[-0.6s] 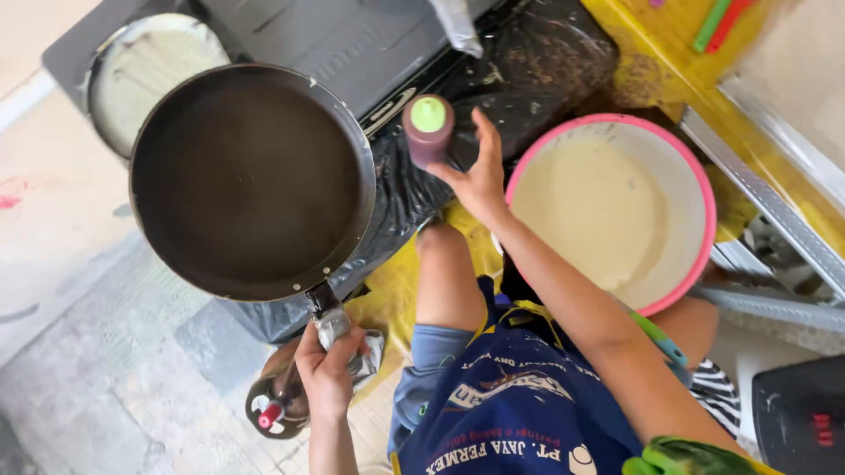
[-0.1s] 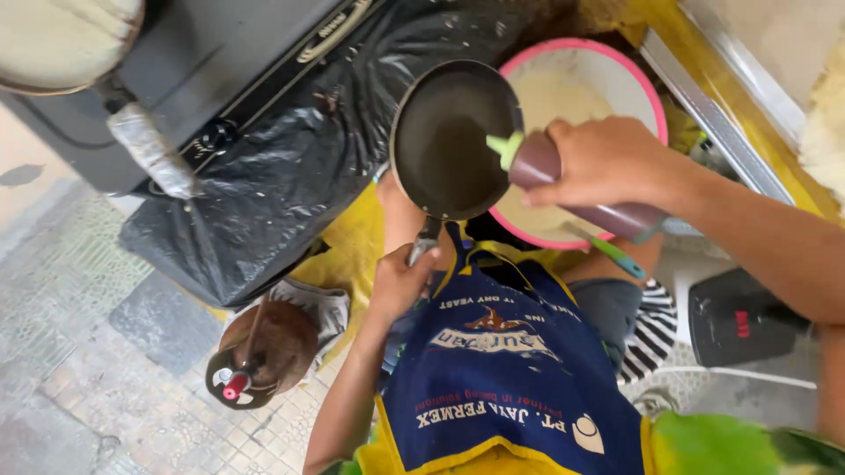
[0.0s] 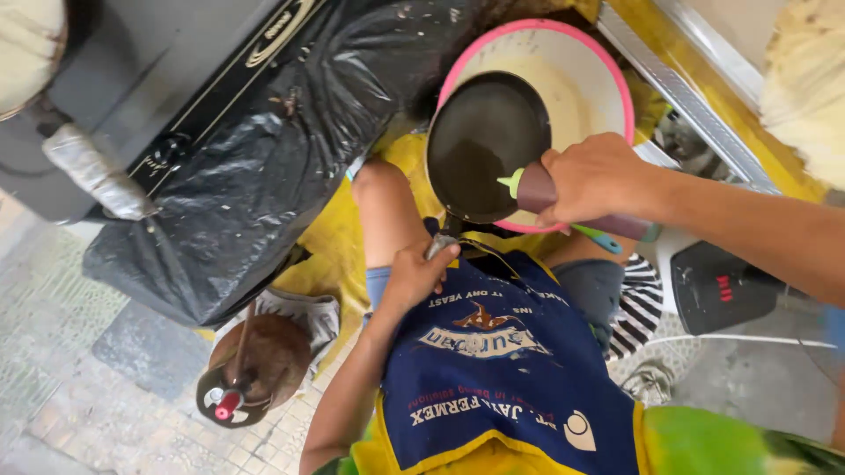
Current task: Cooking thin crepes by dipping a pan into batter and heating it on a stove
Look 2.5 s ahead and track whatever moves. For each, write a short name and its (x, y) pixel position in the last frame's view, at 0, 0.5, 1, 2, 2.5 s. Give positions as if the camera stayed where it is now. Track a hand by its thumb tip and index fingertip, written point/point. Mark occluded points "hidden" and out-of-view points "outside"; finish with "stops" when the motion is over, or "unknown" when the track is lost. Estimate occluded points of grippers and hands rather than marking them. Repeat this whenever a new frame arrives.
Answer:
black crepe pan: (488, 149) (552, 172) (345, 71) (598, 148) (525, 128)
squeeze bottle with green cap: (581, 201) (652, 214) (496, 23) (433, 53) (433, 53)
ladle with green and blue handle: (594, 237) (594, 237) (594, 237) (594, 237) (596, 210)
left hand: (454, 251)/(444, 266) (496, 260)/(487, 272) (382, 241)/(370, 237) (519, 259)/(500, 265) (470, 224)/(445, 221)
right hand: (543, 228)/(560, 175) (610, 221)/(656, 188) (464, 50)/outside (642, 322)/(663, 298) (609, 224)/(606, 233)

